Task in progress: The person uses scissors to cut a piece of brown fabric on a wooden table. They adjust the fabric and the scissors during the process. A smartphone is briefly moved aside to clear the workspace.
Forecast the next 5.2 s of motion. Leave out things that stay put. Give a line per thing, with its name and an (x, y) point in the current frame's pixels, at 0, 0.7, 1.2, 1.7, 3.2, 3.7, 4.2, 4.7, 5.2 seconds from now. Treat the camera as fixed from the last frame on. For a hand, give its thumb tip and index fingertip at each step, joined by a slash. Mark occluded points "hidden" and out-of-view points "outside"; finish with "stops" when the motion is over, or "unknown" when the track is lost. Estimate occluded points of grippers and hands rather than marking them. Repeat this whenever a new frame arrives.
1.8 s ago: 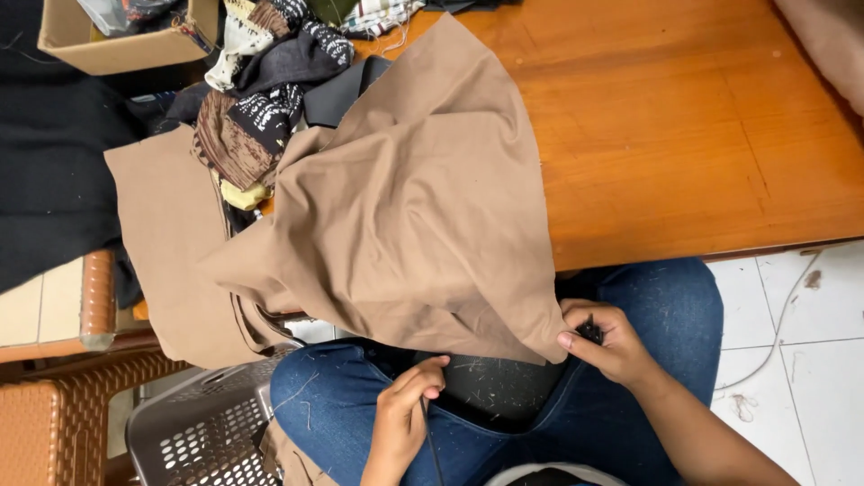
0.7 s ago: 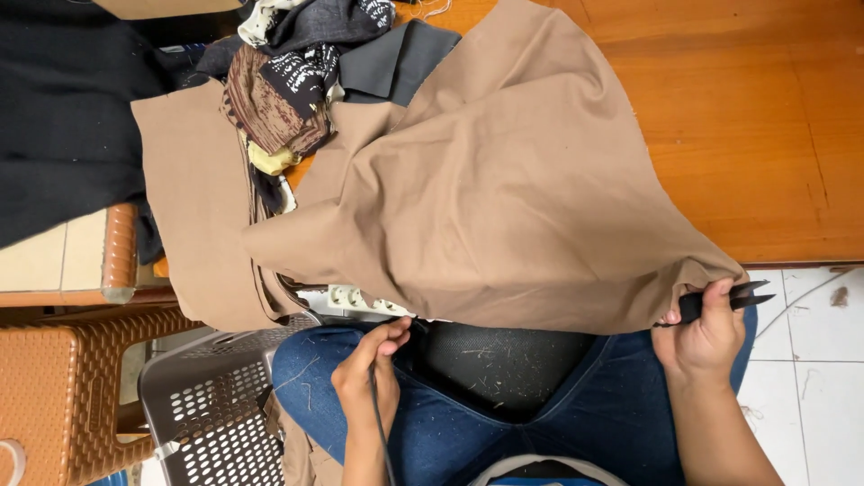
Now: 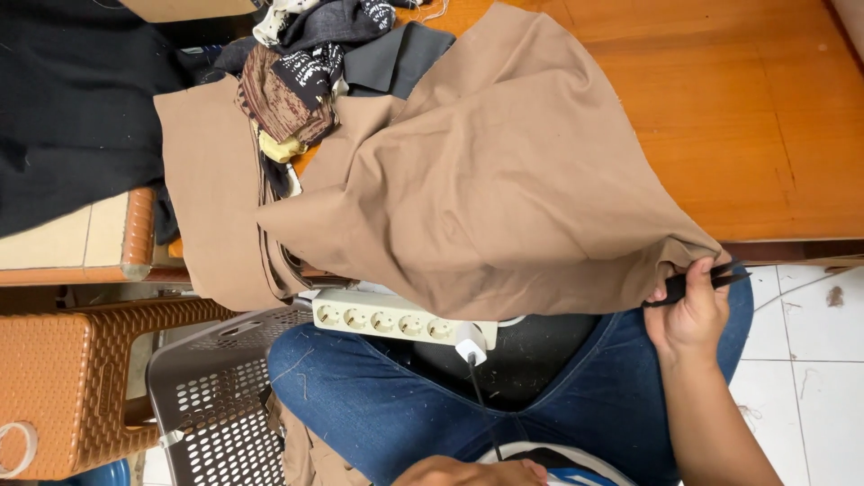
brown fabric piece: (493, 182) (487, 179) (486, 174) (487, 167) (83, 11) (387, 192) (422, 192) (406, 168) (380, 165)
black thread snips: (695, 283) (697, 283) (684, 277) (679, 274) (512, 363) (580, 341) (580, 318) (586, 316) (574, 336)
white power strip: (402, 321) (454, 344) (533, 331) (512, 336) (689, 480) (689, 480) hidden hidden hidden
black cable with white charger: (479, 392) (597, 409) stops
left hand: (513, 472)/(524, 446) (493, 437)/(509, 353) (482, 367)/(486, 315) (483, 331)/(470, 325) unknown
right hand: (704, 258)/(694, 257) (714, 255)/(700, 260) (701, 249)/(690, 253) (690, 246)/(676, 243) (488, 369)/(490, 374) (554, 333)/(563, 351) (575, 319)/(551, 311) (551, 310)/(577, 331) (545, 328)/(569, 352)

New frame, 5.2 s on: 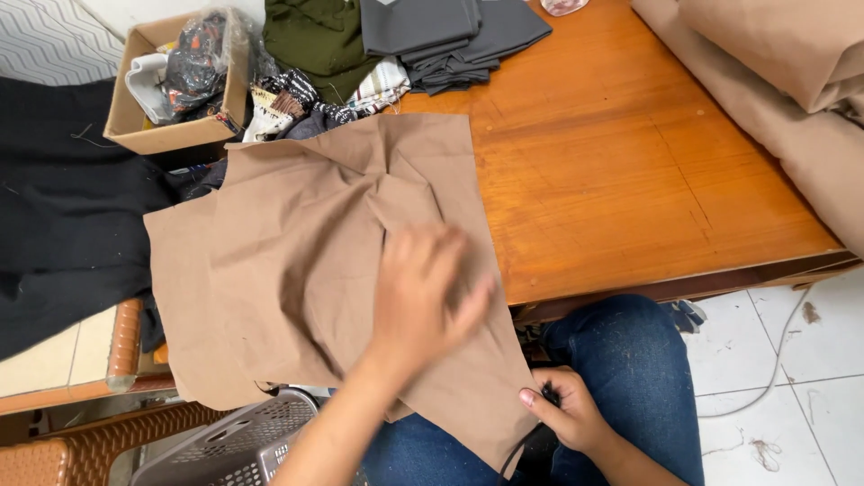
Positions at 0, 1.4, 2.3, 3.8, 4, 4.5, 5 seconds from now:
brown fabric piece: (358, 263) (371, 250) stops
left hand: (489, 280)/(468, 249) (519, 410)/(532, 390) (522, 411)/(535, 390) stops
right hand: (522, 391)/(548, 411) (532, 378)/(523, 410) (530, 376)/(526, 409) (528, 375)/(529, 407) (528, 374)/(530, 407) (529, 370)/(529, 406) (528, 367)/(523, 401)

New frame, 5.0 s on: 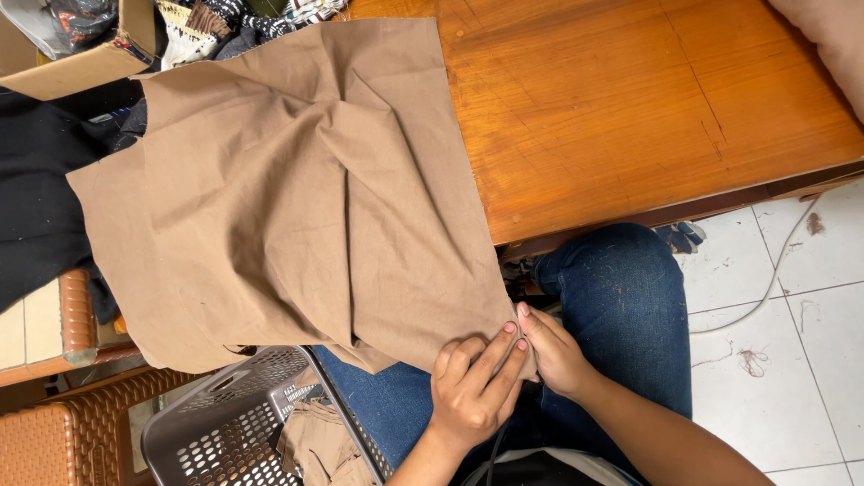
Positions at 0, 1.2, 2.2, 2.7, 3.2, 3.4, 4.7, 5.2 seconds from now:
brown fabric piece: (333, 190) (333, 192) (333, 193) (333, 195) (337, 197) (337, 196) (336, 208) (343, 224)
black thread snips: hidden hidden hidden hidden (526, 321) (523, 315) (532, 300) (554, 327)
left hand: (514, 360)/(524, 342) (511, 359)/(524, 342) (514, 361)/(521, 353) (517, 361)/(523, 353) (527, 364)/(530, 365) (529, 367)/(535, 369) (541, 390)/(544, 388) (459, 412)/(466, 440)
right hand: (518, 306)/(514, 342) (519, 308)/(521, 343) (519, 302)/(500, 329) (522, 300)/(498, 320) (525, 297)/(497, 309) (523, 295)/(496, 310) (532, 306)/(520, 316) (528, 323)/(540, 334)

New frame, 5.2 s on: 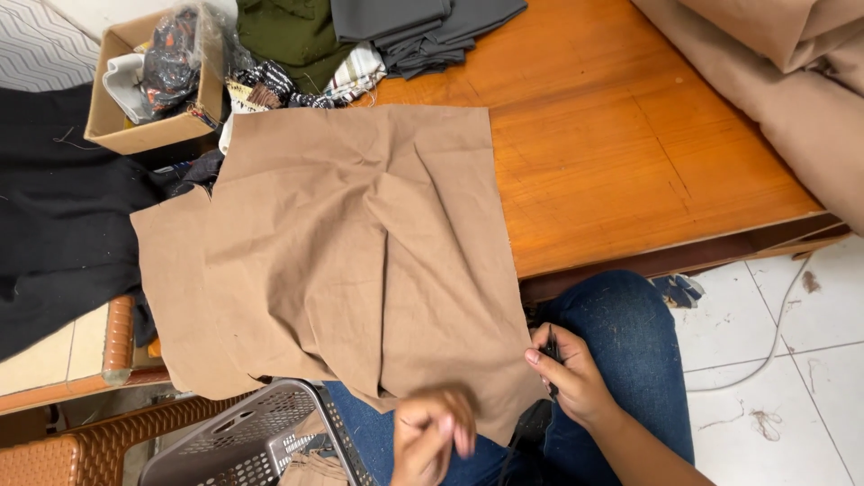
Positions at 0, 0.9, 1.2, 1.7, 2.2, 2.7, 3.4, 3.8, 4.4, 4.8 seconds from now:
brown fabric piece: (365, 257) (370, 243) (381, 229) (392, 213) (394, 216) (400, 211) stops
black thread snips: (551, 354) (563, 341) (587, 329) (562, 319) (560, 329) (560, 329) hidden hidden hidden hidden
left hand: (463, 415)/(469, 445) (521, 347)/(516, 341) (535, 299)/(522, 279) (541, 302)/(548, 296) (548, 304)/(551, 308) (548, 302)/(543, 289) stops
right hand: (527, 350)/(538, 360) (536, 338)/(543, 346) (579, 305)/(555, 314) (565, 297)/(544, 315) (565, 305)/(532, 311) (567, 304)/(538, 322) (567, 303)/(542, 330) (568, 300)/(536, 321) (569, 300)/(534, 311) (570, 298)/(533, 305)

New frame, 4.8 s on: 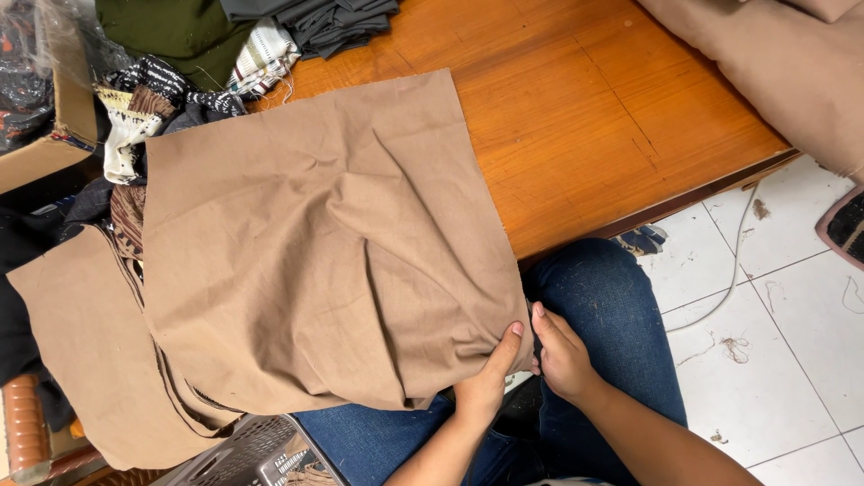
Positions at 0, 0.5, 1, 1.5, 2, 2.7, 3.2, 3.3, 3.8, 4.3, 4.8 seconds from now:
right hand: (538, 305)/(501, 316) (538, 306)/(513, 336) (535, 308)/(528, 348) (536, 306)/(518, 340) (539, 303)/(524, 341) (537, 303)/(503, 315) (536, 304)/(499, 313) (535, 303)/(501, 318) (536, 304)/(500, 315) (538, 302)/(505, 305) (536, 299)/(497, 297)

